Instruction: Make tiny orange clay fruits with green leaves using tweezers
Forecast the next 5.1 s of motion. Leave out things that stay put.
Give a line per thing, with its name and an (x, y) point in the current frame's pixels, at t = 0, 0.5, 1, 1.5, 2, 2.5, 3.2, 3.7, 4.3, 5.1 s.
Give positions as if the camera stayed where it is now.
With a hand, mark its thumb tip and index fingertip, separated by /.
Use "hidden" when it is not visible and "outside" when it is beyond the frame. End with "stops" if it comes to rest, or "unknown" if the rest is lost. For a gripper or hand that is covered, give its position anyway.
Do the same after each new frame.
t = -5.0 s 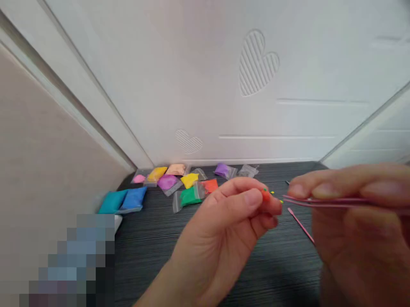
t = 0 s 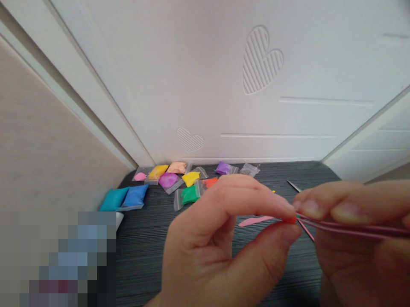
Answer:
pink tweezers: hidden hidden hidden hidden hidden hidden hidden hidden outside (303, 203)
tiny orange clay fruit: hidden (277, 206) (267, 195) (272, 197) (265, 188) (264, 187) (270, 192) (266, 186) (240, 209) (215, 206)

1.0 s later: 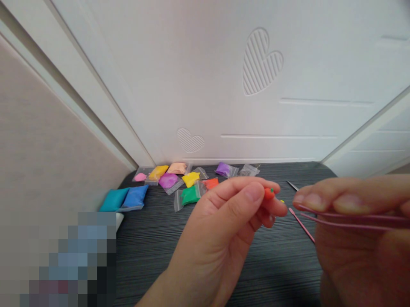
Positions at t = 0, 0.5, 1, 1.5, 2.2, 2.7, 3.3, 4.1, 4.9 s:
pink tweezers: hidden hidden (365, 206) hidden (376, 208) hidden outside (304, 204) (279, 215)
tiny orange clay fruit: (268, 194) (274, 197) (266, 188) (265, 187) (271, 191) (266, 186) (240, 209) (216, 206) (218, 207)
left hand: (260, 183)/(279, 188) (269, 192)/(276, 187) (267, 195)/(268, 179) (269, 195)/(263, 178) (273, 199)/(271, 185) (265, 191)/(264, 180) (239, 213)/(237, 205) (216, 207)/(214, 203) (216, 209)/(215, 204)

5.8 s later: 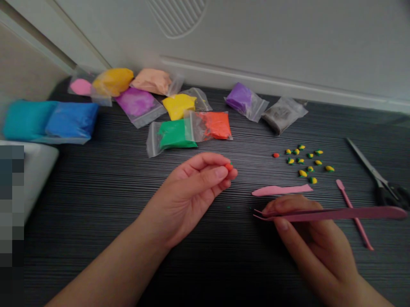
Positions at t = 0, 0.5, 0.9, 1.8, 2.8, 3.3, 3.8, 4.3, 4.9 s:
pink tweezers: (330, 215) (321, 224) (329, 264) (291, 270) (344, 246) (336, 233) (321, 247) (315, 241) (313, 238)
right hand: (280, 229)/(273, 213) (274, 225)/(268, 215) (278, 234)/(277, 226) (265, 239)/(259, 229) (308, 233)/(288, 213) (280, 225)/(275, 216) (269, 231)/(268, 224) (268, 228)/(266, 221) (268, 227)/(266, 221)

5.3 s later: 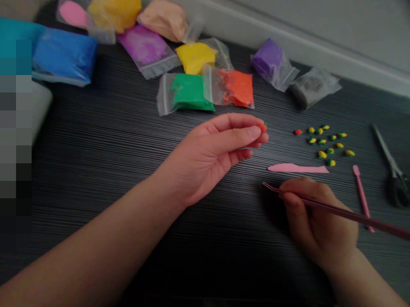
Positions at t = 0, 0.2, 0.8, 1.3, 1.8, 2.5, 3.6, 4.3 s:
pink tweezers: (336, 210) (337, 210) (338, 208) (339, 208) (351, 183) (363, 191) (336, 208) (345, 201)
right hand: (284, 199)/(281, 195) (284, 199)/(282, 195) (286, 200)/(283, 194) (289, 199)/(285, 191) (313, 183)/(308, 178) (310, 189)/(304, 179) (290, 200)/(286, 191) (296, 199)/(290, 189)

